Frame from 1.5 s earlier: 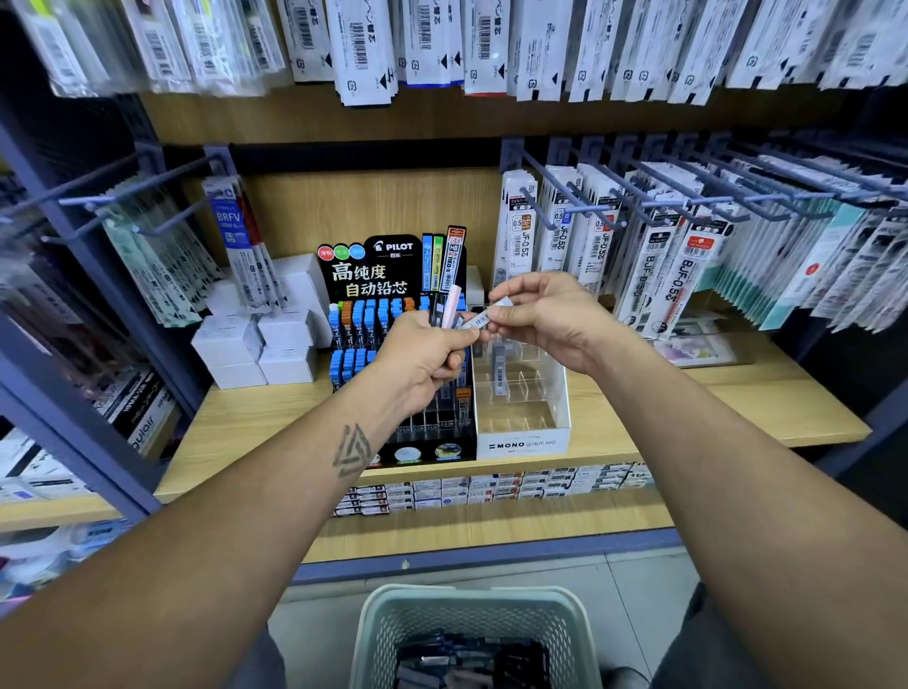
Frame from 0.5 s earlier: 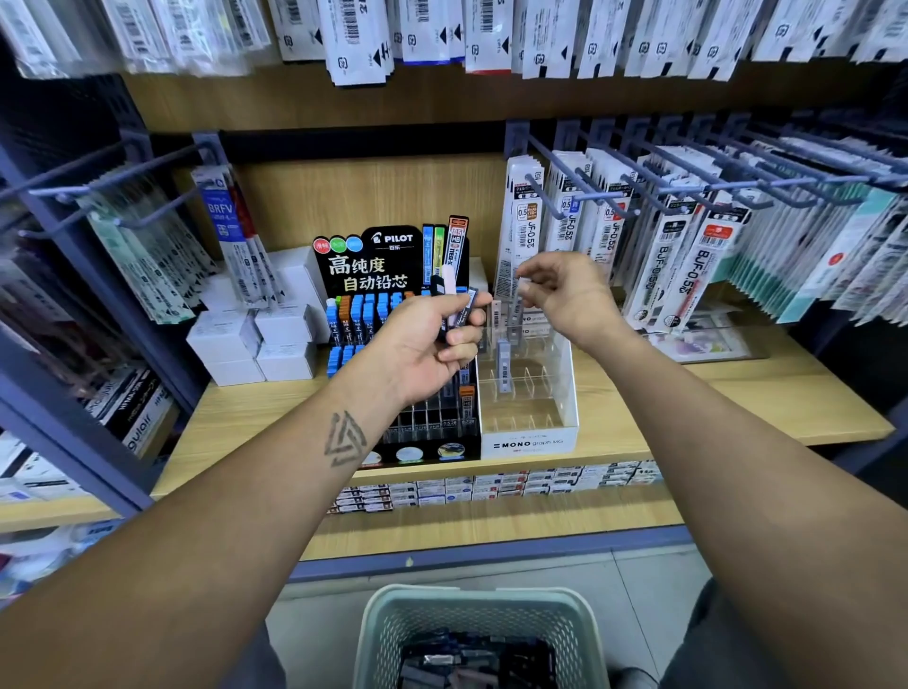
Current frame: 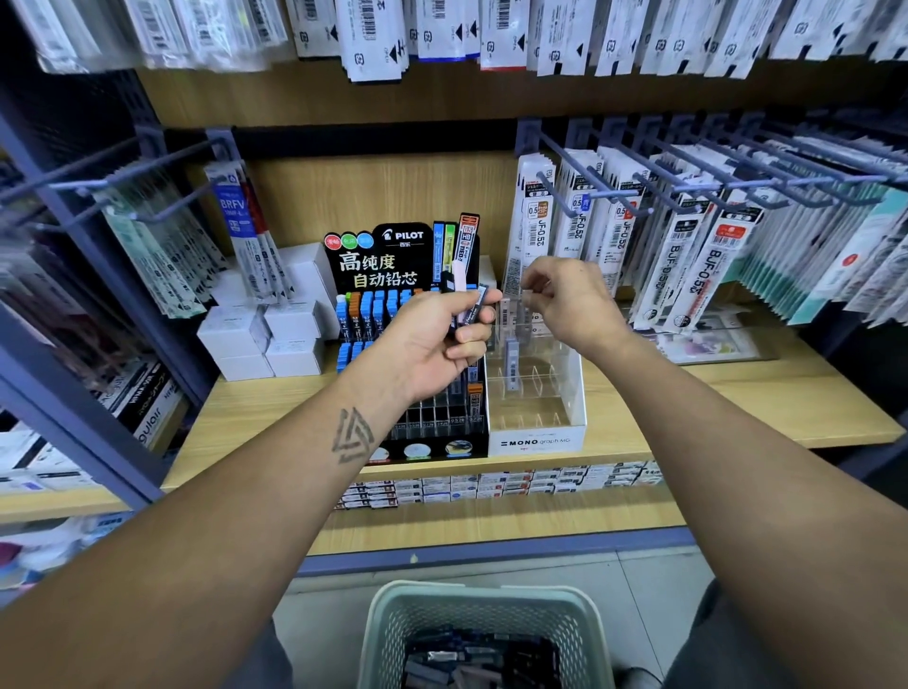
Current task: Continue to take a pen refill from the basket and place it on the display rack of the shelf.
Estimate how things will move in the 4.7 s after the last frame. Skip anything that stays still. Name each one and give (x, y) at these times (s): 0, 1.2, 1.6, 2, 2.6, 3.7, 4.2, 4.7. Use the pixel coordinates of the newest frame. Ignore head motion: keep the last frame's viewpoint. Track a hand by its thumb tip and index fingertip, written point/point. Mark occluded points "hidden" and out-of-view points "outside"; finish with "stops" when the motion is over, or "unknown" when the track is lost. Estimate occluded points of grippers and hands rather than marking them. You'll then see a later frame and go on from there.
blue-capped dark lead refill case: (475, 305) (486, 322) (425, 325) (408, 343) (383, 339) (381, 340) hidden hidden
pink lead refill case: (460, 280) (463, 308) (365, 286) (304, 289) (301, 305) (328, 319) (345, 322) (429, 319)
black lead refill case: hidden hidden hidden hidden hidden hidden (327, 307) (390, 291)
left hand: (481, 305)/(501, 304) (480, 334)/(496, 342) (390, 318)/(400, 319) (343, 313)/(336, 316) (334, 307)/(325, 314) (351, 330)/(363, 329) (359, 336)/(365, 331) (419, 311)/(431, 305)
right hand: (528, 299)/(521, 291) (494, 298)/(497, 287) (432, 318)/(434, 317) (408, 338)/(406, 328) (387, 334)/(385, 325) (381, 350)/(376, 340) (378, 302)/(372, 319) (445, 345)/(447, 320)

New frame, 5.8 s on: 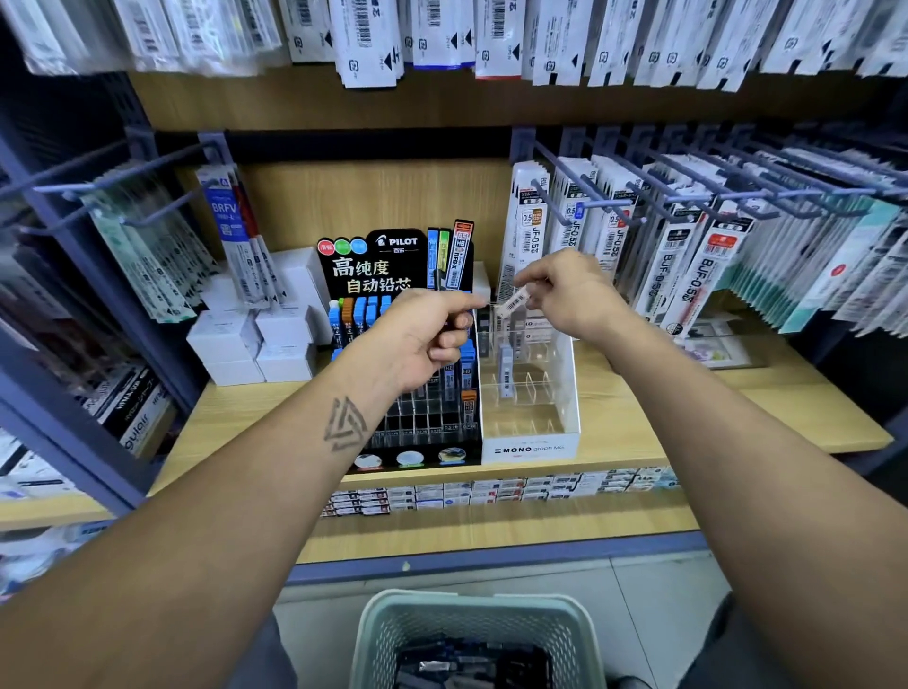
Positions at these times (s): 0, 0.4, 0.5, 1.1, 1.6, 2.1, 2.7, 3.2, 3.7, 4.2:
pink lead refill case: (512, 303) (503, 324) stops
black lead refill case: (425, 310) (440, 314) (438, 316) (454, 318) (464, 321) (492, 305) (482, 317) (482, 320) stops
left hand: (471, 307)/(481, 309) (455, 301)/(478, 309) (455, 302)/(477, 309) (455, 324)/(475, 322) (453, 334)/(460, 330) (421, 318)/(425, 305) (428, 320)/(437, 313) (427, 323)/(438, 315) (436, 627)/(437, 642) outside/(453, 687)
right hand: (535, 286)/(514, 283) (510, 301)/(501, 293) (504, 301)/(493, 290) (492, 284)/(486, 283) (481, 306)/(476, 288) (492, 290)/(490, 279) (490, 313)/(483, 304) (494, 308)/(484, 307) (493, 608)/(479, 616) outside/(512, 672)

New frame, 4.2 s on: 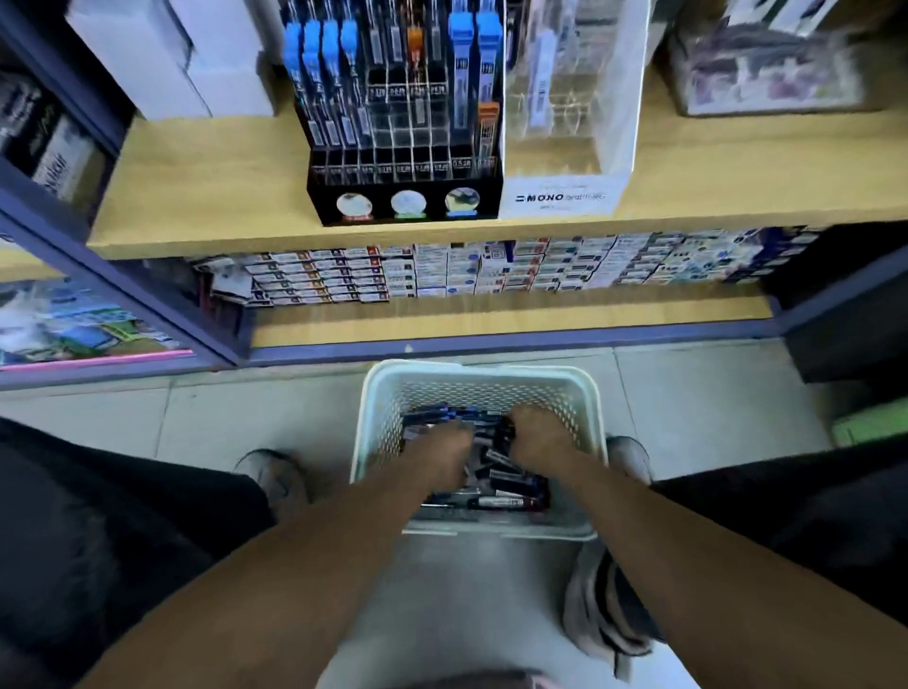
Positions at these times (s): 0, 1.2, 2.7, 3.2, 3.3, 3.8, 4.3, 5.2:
translucent lead refill case: hidden hidden hidden (499, 391) (508, 332) outside outside outside
blue-capped lead refill case with white label: hidden hidden hidden (420, 433) (419, 393) (438, 99) (454, 66) (474, 12)
left hand: (454, 471)/(457, 440) (448, 463)/(443, 422) (470, 453)/(451, 457) (497, 413)/(488, 412) (514, 371)/(507, 363) outside/(507, 11) outside outside
right hand: (517, 450)/(513, 430) (476, 459)/(471, 422) (490, 454)/(473, 440) (498, 440)/(484, 423) (506, 396)/(485, 373) outside outside outside

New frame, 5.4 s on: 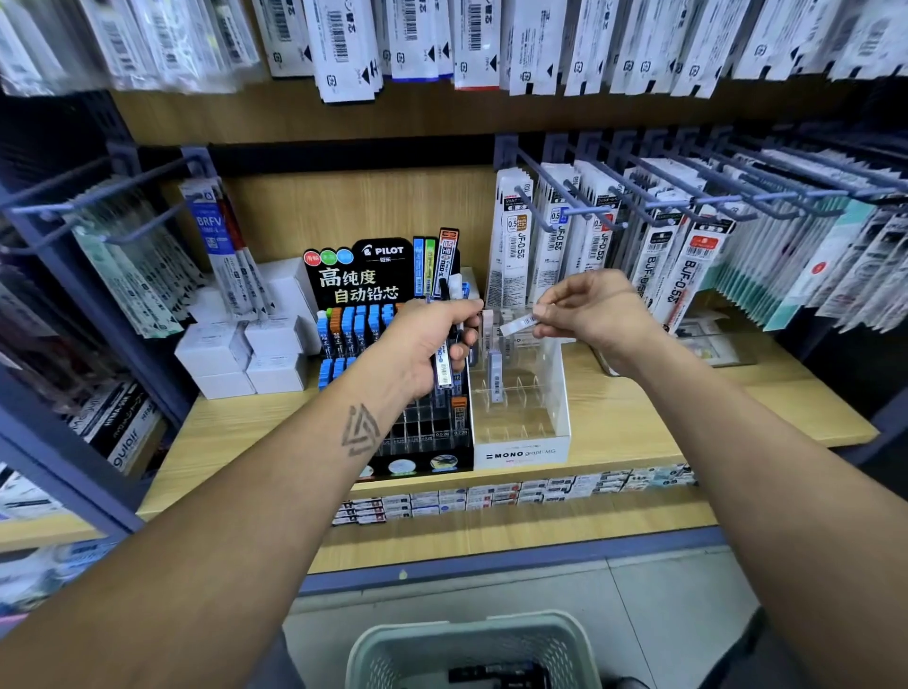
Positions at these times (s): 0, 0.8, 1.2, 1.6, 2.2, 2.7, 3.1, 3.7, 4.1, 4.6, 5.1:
translucent lead refill case: (519, 324) (537, 298) (518, 359) (514, 366) (516, 375) (516, 375) (516, 375) (516, 375) hidden hidden hidden
white translucent lead refill case: (455, 287) (464, 285) (468, 290) (474, 294) (486, 332) (499, 344) (505, 338) (512, 344) (516, 352) (515, 367) (513, 375)
blue-capped lead refill case with white label: (443, 364) (446, 363) (446, 368) (449, 373) (448, 396) (444, 390) (445, 386) (445, 391) (446, 385) (446, 383) (444, 369)
blue-capped lead refill case with white label: hidden (474, 291) (478, 296) (483, 301) (483, 312) (484, 321) (488, 323) (478, 324) (475, 315) (475, 315) (424, 291)
left hand: (484, 309)/(478, 325) (488, 308)/(481, 321) (493, 313)/(484, 332) (498, 319)/(488, 337) (514, 358)/(503, 359) (504, 337)/(506, 351) (501, 345)/(505, 352) (497, 361)/(477, 342) (495, 345)/(485, 343) (497, 343)/(486, 340) (458, 305)/(443, 309)
right hand: (541, 317)/(544, 311) (540, 291)/(538, 283) (521, 357)/(512, 350) (524, 353)/(509, 346) (484, 316)/(483, 317) (510, 325)/(509, 316) (523, 329)/(516, 322) (533, 339)/(525, 326) (524, 346)/(521, 341) (525, 354)/(517, 354) (452, 379)/(461, 365)

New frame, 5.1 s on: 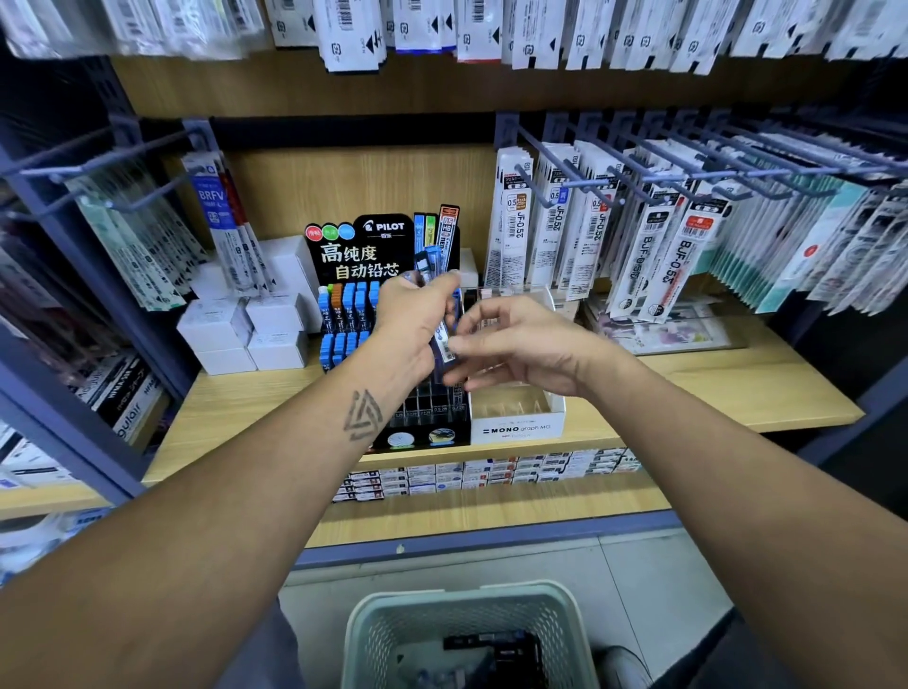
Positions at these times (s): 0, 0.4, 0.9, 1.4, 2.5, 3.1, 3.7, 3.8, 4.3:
blue-capped lead refill case with white label: (443, 342) (458, 331) (464, 296) (440, 336) hidden hidden hidden hidden hidden
blue-capped lead refill case with white label: (424, 267) (397, 251) (385, 266) (385, 277) (439, 302) (443, 313) (433, 352) stops
pale blue lead refill case: hidden (412, 325) (358, 337) (349, 349) (387, 369) (378, 364) (340, 359) (344, 359) (355, 364)
left hand: (457, 281)/(443, 285) (429, 268)/(422, 270) (402, 288)/(391, 288) (400, 300)/(385, 301) (464, 328)/(455, 330) (440, 324)/(451, 336) (394, 325)/(392, 332) (398, 328)/(397, 332) (419, 329)/(410, 330)
right hand: (451, 351)/(460, 338) (471, 366)/(462, 355) (461, 321)/(458, 274) (439, 317)/(433, 303) (456, 291)/(450, 286) (466, 303)/(455, 281) (432, 330)/(431, 317) (435, 325)/(433, 316) (431, 345)/(427, 339)

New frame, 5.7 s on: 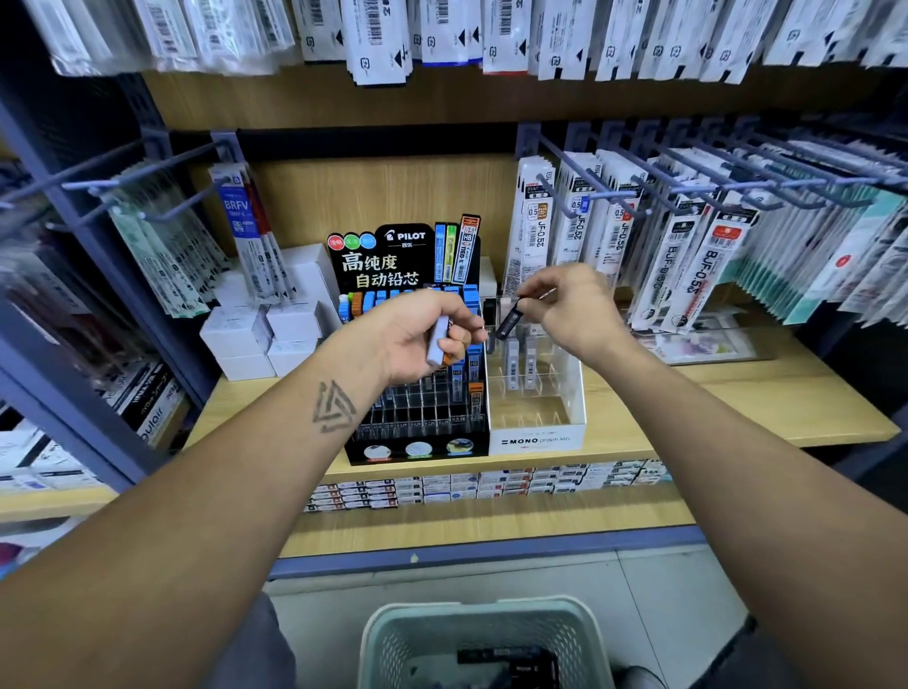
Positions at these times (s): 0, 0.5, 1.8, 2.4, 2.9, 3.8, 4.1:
black lead refill case: (508, 321) (490, 351) hidden hidden hidden hidden hidden
pale blue lead refill case: (437, 341) (425, 340) (441, 343) (442, 354) (475, 313) (530, 337) (540, 341)
left hand: (465, 325)/(474, 328) (454, 296)/(453, 316) (472, 314)/(468, 332) (464, 300)/(471, 335) (473, 308)/(473, 319) (501, 314)/(500, 322) (497, 320)/(497, 329)
right hand: (520, 304)/(515, 297) (491, 337)/(487, 332) (482, 301)/(474, 297) (450, 344)/(449, 327) (500, 310)/(498, 299) (530, 332)/(522, 310) (546, 325)/(549, 313)

